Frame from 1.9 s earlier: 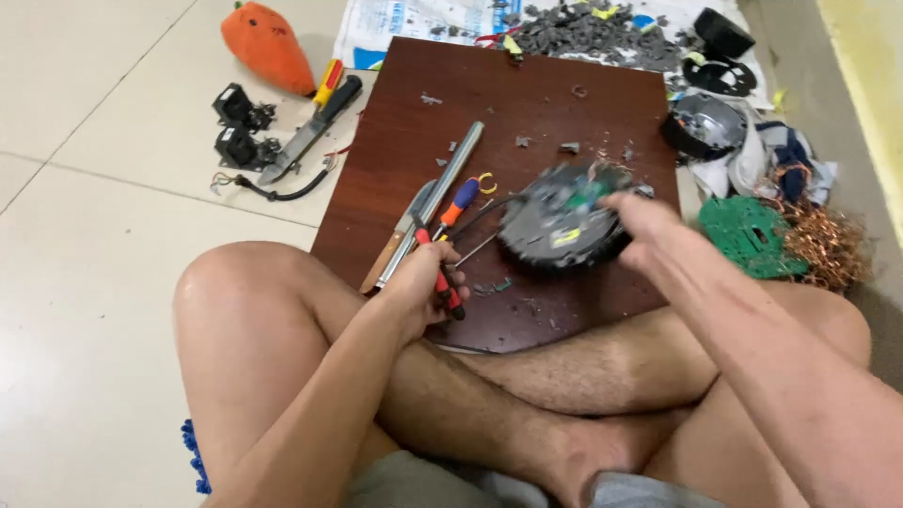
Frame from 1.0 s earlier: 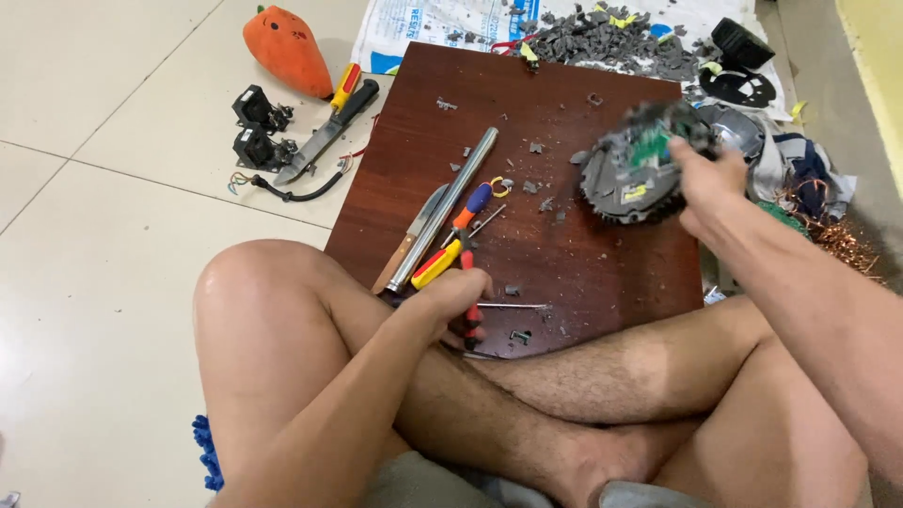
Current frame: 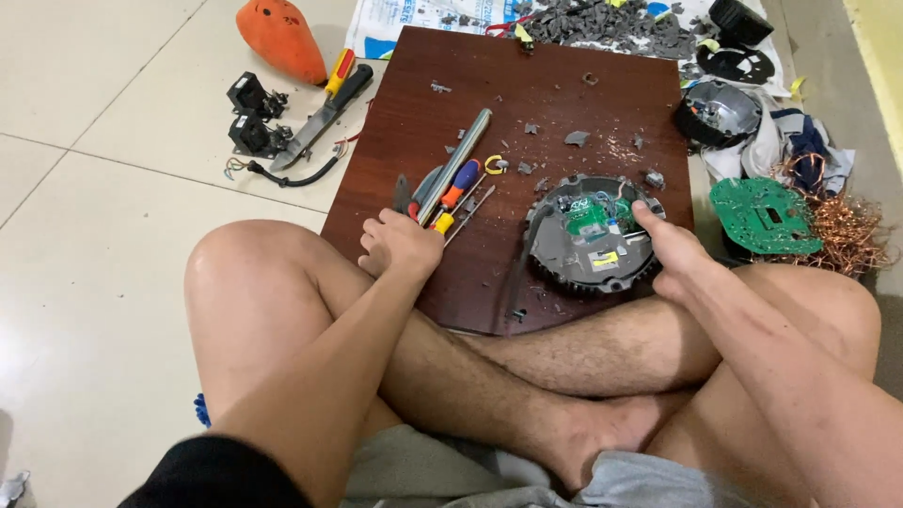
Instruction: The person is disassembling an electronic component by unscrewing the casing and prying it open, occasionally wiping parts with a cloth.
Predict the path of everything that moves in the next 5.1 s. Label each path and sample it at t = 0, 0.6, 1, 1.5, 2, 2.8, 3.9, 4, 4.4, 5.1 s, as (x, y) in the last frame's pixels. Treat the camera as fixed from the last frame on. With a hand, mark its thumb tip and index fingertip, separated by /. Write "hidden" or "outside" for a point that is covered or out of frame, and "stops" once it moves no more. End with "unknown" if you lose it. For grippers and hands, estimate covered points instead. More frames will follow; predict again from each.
round grey motor housing with circuit board: (595, 236) (598, 240) (597, 240) (630, 230) (654, 236) stops
red and black pliers: (401, 200) (363, 206) stops
blue microfiber mitt: (202, 409) (202, 409) (202, 409) (202, 409) (202, 409) (248, 420) (522, 254) (457, 268) (515, 156) (450, 235)
long screwdriver with dark blue handle: (457, 230) (466, 218) (461, 207) (460, 208) (457, 197) (432, 227) (433, 184) (433, 184) (408, 169) (410, 179)
screwdriver with yellow and red handle: (443, 223) (447, 220) (446, 218) (446, 218) (439, 207) (424, 214) (424, 214) (424, 214) (418, 200) (413, 215)
left hand: (423, 232)/(392, 223) (436, 241)/(436, 241) (438, 244)/(434, 238) (439, 245)/(434, 234) (443, 212)/(424, 215) (253, 361)/(241, 359) (457, 230)/(452, 235) (411, 195)/(411, 198) (439, 221)/(432, 224) (416, 245)/(417, 242)
right hand: (625, 185)/(643, 217) (628, 213)/(652, 228) (624, 222)/(641, 230) (675, 213)/(700, 212) (523, 255)/(516, 249) (349, 232)/(357, 245) (537, 272)/(522, 229) (480, 294)/(451, 246) (541, 172)/(517, 128) (472, 250)/(442, 213)

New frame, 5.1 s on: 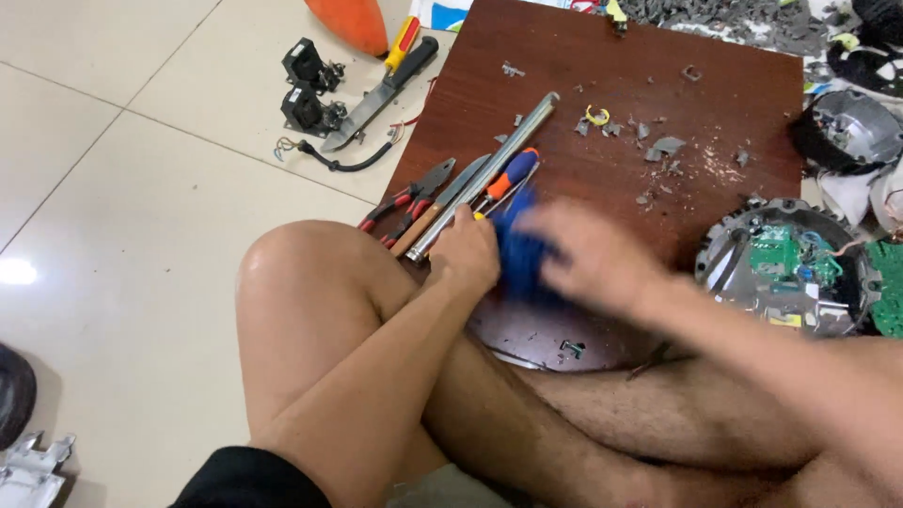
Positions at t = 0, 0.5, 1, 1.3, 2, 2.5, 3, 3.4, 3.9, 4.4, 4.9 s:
blue microfiber mitt: (525, 251) (607, 185) (594, 181) (583, 227) (612, 229) (632, 222) (632, 222) (632, 222) (652, 141) (688, 162) (763, 182)
long screwdriver with dark blue handle: (501, 203) (511, 216) (513, 211) (508, 217) (514, 233) (536, 257) (539, 261) (532, 258) (512, 253) stops
screwdriver with yellow and red handle: (480, 216) (480, 217) (479, 217) (478, 222) (467, 234) stops
left hand: (476, 246)/(477, 240) (480, 245)/(483, 242) (482, 250)/(484, 240) (484, 258)/(485, 243) (491, 272)/(492, 261) (514, 270)/(505, 272) (521, 271)/(508, 274) (518, 271)/(507, 273) stops
right hand: (545, 264)/(514, 218) (625, 209)/(609, 165) (635, 199)/(603, 165) (599, 174)/(604, 180) (651, 195)/(646, 184) (879, 156)/(880, 149) outside (624, 267)/(656, 203) (673, 168)/(684, 126) (699, 174)/(700, 163) (754, 198)/(770, 188)

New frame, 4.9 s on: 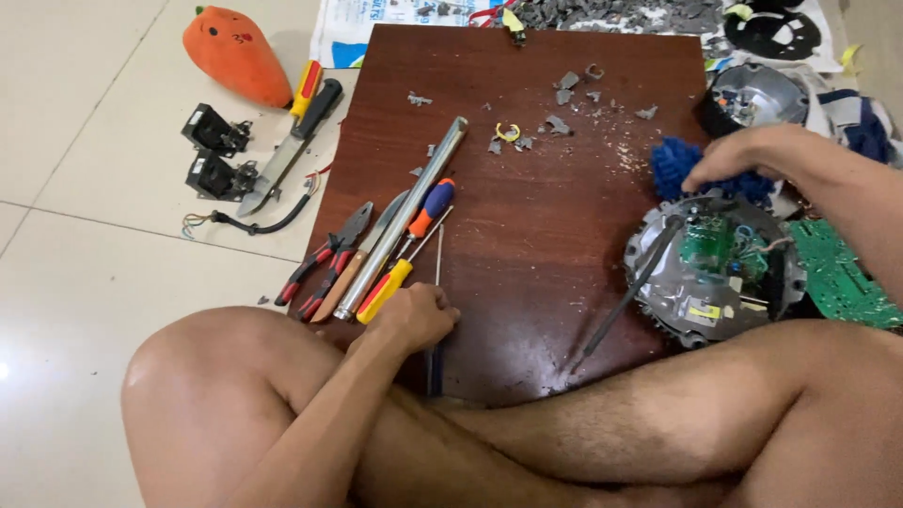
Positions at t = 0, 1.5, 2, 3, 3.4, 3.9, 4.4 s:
round grey motor housing with circuit board: (714, 268) (714, 268) (714, 268) (715, 244) (636, 262) (636, 259) (649, 245)
blue microfiber mitt: (694, 169) (644, 186) (577, 221) (478, 320) (464, 351) stops
long screwdriver with dark blue handle: (436, 299) (494, 273) (440, 325) hidden hidden (407, 277) (511, 339)
left hand: (449, 317)/(441, 319) (511, 291)/(494, 275) (563, 328)/(575, 285) (472, 366)/(456, 336) (473, 334)/(440, 306) (455, 307)/(432, 285) (519, 391)/(504, 338)
right hand: (687, 189)/(703, 174) (647, 251)/(659, 187) (739, 294)/(741, 283) (748, 257)/(834, 234) (659, 272)/(725, 223) (640, 270)/(714, 241) (666, 246)/(738, 225)

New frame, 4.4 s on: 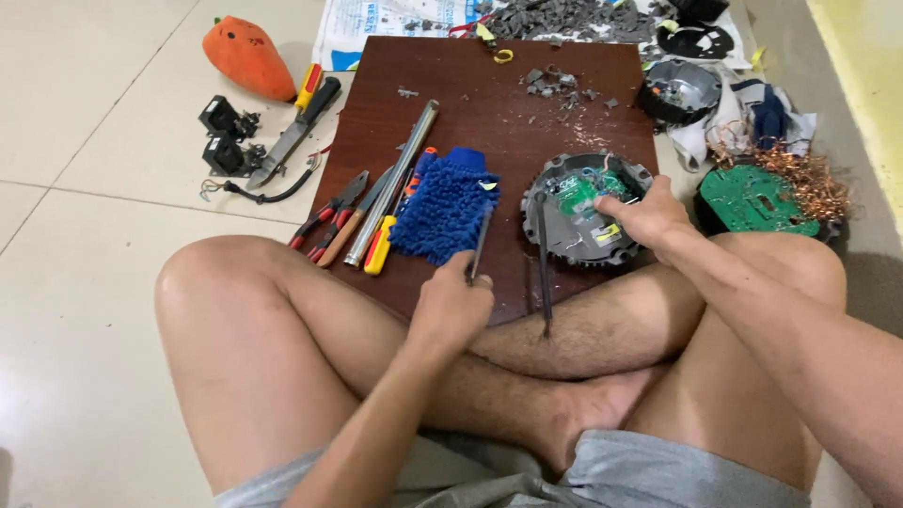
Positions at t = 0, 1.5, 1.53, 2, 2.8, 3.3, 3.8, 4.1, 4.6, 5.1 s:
round grey motor housing with circuit board: (587, 209) (564, 224) (559, 223) (536, 231) (524, 233) (580, 222) (578, 222) (577, 221) (559, 222) (541, 224)
long screwdriver with dark blue handle: (477, 254) hidden hidden (463, 285) (505, 283) (530, 281) (508, 261) (496, 249) (474, 259) hidden
left hand: (481, 281)/(472, 258) (469, 264)/(471, 263) (470, 266)/(471, 264) (451, 311)/(462, 286) (490, 286)/(491, 287) (525, 316)/(525, 294) (513, 251)/(511, 256) (488, 274)/(490, 259) (454, 269)/(466, 269) (490, 283)/(482, 280)
right hand: (595, 199)/(649, 189) (561, 222)/(607, 183) (557, 221)/(603, 181) (534, 223)/(540, 156) (537, 193)/(557, 166) (600, 179)/(621, 165) (591, 182)/(617, 170) (607, 184)/(638, 186) (583, 185)/(606, 171) (581, 192)/(598, 181)

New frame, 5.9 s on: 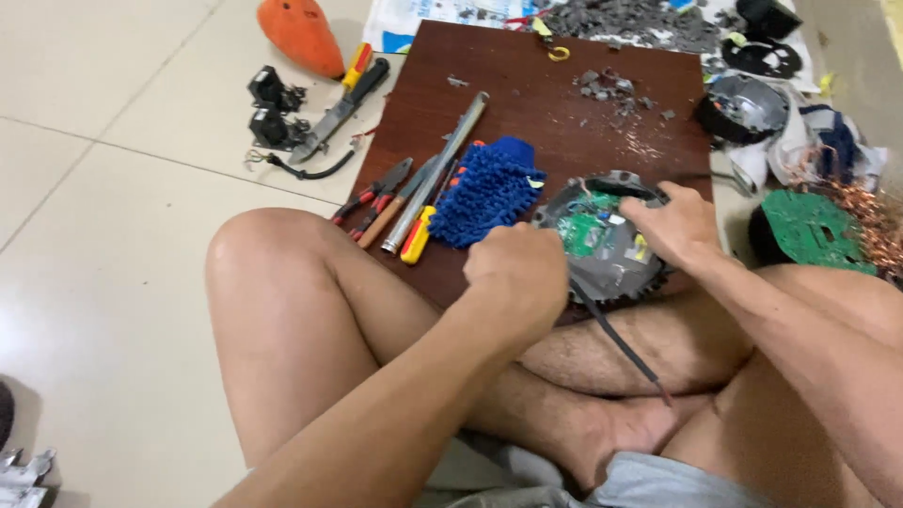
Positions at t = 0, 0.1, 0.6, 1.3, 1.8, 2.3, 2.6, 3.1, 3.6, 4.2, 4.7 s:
round grey motor housing with circuit board: (604, 237) (602, 235) (616, 235) (615, 240) (603, 238) (602, 233) (608, 222) (587, 213) (594, 208) (621, 221) (604, 226)
long screwdriver with dark blue handle: hidden hidden (535, 266) (525, 256) (518, 248) (530, 262) (538, 271) (535, 272) (537, 275) hidden hidden
left hand: (530, 270)/(533, 273) (546, 272)/(540, 271) (532, 290)/(529, 273) (557, 239)/(559, 240) (502, 268)/(500, 262) (509, 263)/(514, 267) (497, 292)/(502, 295) (546, 320)/(545, 320) (533, 286)/(526, 280) (553, 287)/(554, 291) (515, 269)/(522, 273)
right hand: (621, 209)/(640, 211) (625, 206)/(642, 210) (646, 208)/(667, 220) (632, 213)/(651, 219) (622, 209)/(644, 213) (613, 214)/(651, 222) (615, 184)/(653, 165) (595, 166)/(628, 158) (607, 164)/(638, 161) (659, 180)/(691, 197) (634, 191)/(673, 203)

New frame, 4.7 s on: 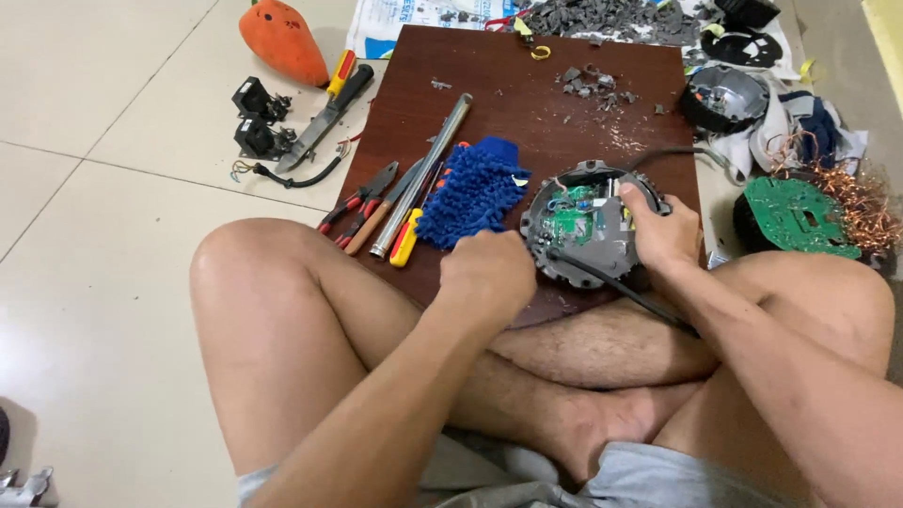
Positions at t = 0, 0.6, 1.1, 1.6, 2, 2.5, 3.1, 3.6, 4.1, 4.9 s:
long screwdriver with dark blue handle: hidden (520, 271) (540, 280) (539, 287) (547, 276) (562, 276) (579, 277) (532, 278) (550, 277) (554, 284)
left hand: (501, 267)/(509, 271) (518, 282)/(521, 272) (519, 289)/(533, 282) (512, 294)/(532, 291) (528, 290)/(532, 287) (570, 270)/(569, 275) (593, 321)/(581, 290) (514, 295)/(525, 290) (532, 296)/(527, 290) (552, 327)/(558, 301)
right hand: (617, 189)/(656, 200) (618, 193)/(645, 203) (636, 178)/(666, 177) (620, 187)/(652, 184) (618, 188)/(647, 186) (619, 185)/(645, 187) (641, 191)/(669, 198) (628, 187)/(660, 187) (625, 190)/(653, 191) (624, 196)/(662, 209)

